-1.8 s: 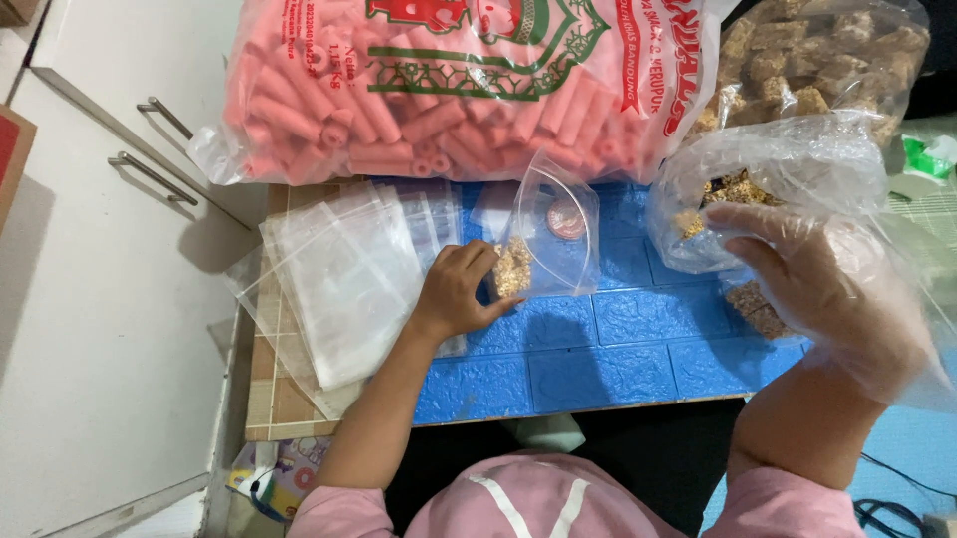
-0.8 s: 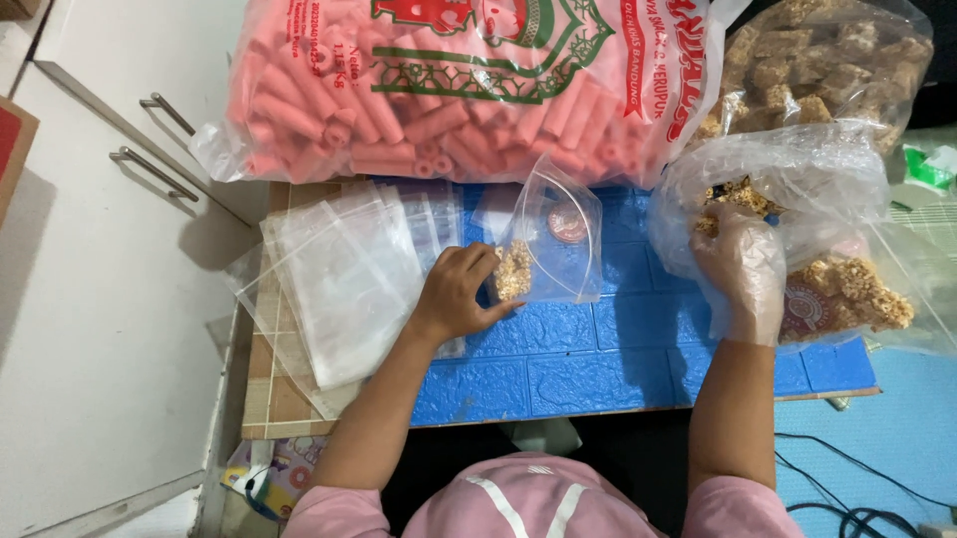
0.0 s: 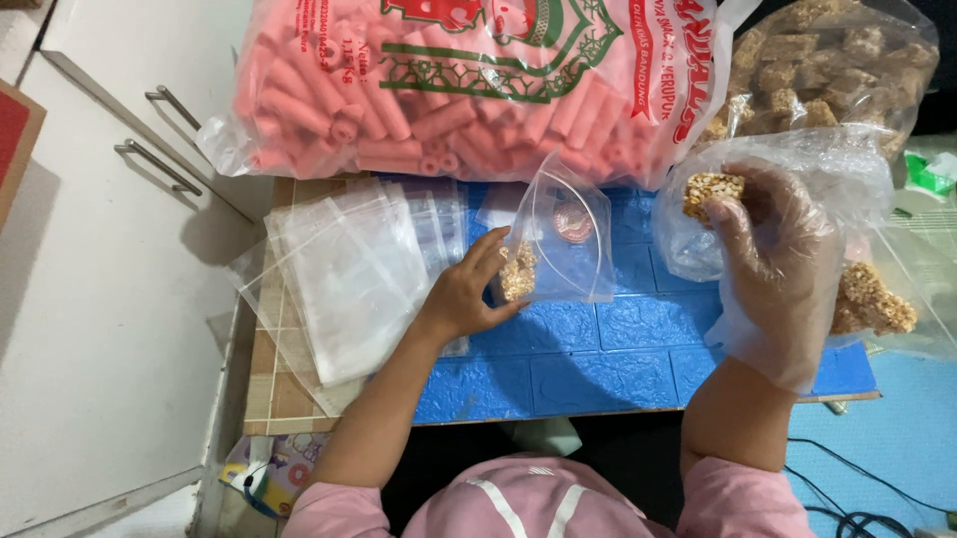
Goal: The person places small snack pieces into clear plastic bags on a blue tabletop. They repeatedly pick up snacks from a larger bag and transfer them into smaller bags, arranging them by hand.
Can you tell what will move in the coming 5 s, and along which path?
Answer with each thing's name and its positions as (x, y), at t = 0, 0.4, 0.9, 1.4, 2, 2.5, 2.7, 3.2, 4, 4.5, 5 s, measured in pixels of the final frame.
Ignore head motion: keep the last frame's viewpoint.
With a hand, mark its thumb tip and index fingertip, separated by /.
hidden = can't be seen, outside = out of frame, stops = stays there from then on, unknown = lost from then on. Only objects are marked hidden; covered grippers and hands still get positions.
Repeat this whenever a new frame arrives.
small clear zip bag with snacks: (556, 244) (559, 245) (564, 245) (562, 247) (564, 245) (566, 245) (566, 246) (573, 248) (579, 249) stops
puffed rice snack piece: (712, 194) (632, 208) (627, 215) (601, 235) (554, 255) (540, 265) (536, 268) (529, 278) (528, 282) stops
left hand: (528, 305)/(509, 265) (525, 300)/(501, 272) (532, 298)/(507, 268) (531, 295)/(509, 277) (533, 295)/(513, 277) (533, 293)/(513, 275) (533, 295)/(514, 275) (540, 302)/(519, 263) (545, 318)/(523, 231) stops
right hand: (715, 201)/(728, 174) (650, 206)/(646, 180) (623, 229)/(633, 192) (611, 231)/(601, 217) (553, 262)/(556, 252) (535, 266)/(544, 251) (535, 261)/(540, 249) (542, 264)/(547, 257) (541, 271)/(535, 262) (538, 275)/(530, 268) (530, 274)/(528, 265)

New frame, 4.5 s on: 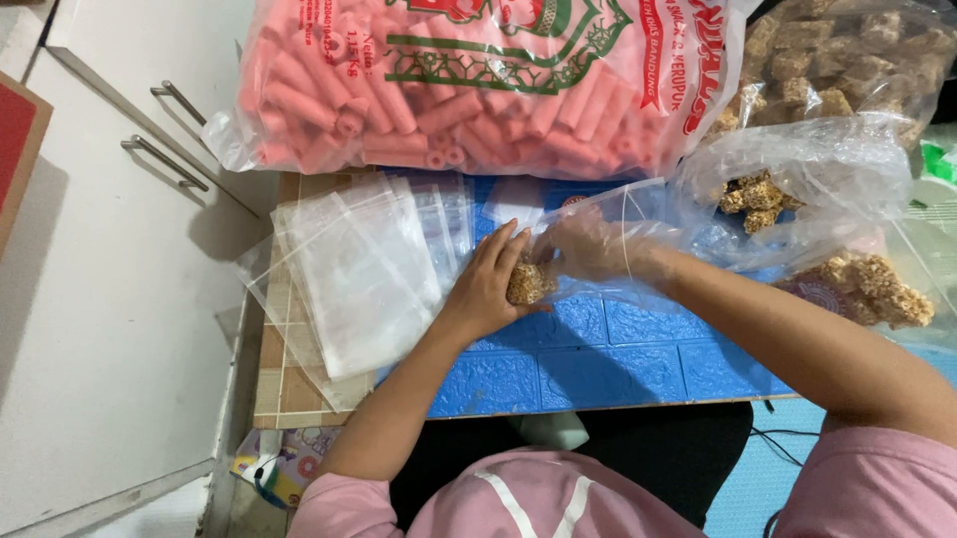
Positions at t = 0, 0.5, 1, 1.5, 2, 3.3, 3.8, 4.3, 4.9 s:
left hand: (548, 310)/(529, 229) (554, 315)/(527, 231) (557, 326)/(531, 231) (553, 324)/(533, 226) (548, 320)/(528, 223) (537, 289)/(527, 249) (539, 296)/(535, 254) stops
right hand: (543, 272)/(534, 265) (534, 271)/(533, 262) (540, 276)/(526, 269) (534, 284)/(530, 274) (528, 289)/(523, 281) (534, 240)/(523, 251) (537, 254)/(538, 258) (545, 267)/(542, 254) (604, 259)/(560, 232)

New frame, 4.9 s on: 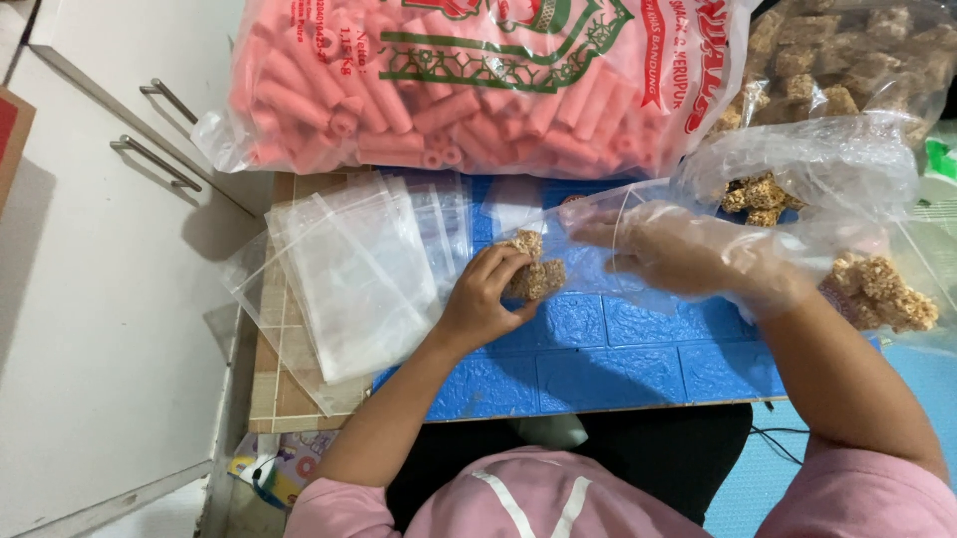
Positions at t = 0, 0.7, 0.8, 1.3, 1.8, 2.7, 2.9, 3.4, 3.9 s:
small clear zip bag with snacks: (586, 247) (599, 249) (600, 248) (607, 269) stops
puffed rice snack piece: hidden hidden hidden hidden hidden hidden (750, 192) (748, 212) (734, 265)
right hand: (603, 262)/(559, 234) (772, 239)/(758, 215) (760, 236)/(752, 213) (715, 205)/(717, 201) (748, 189)/(755, 190) (749, 171)/(738, 183) (730, 171)/(731, 178) (733, 230)/(754, 192) (729, 285)/(759, 241)

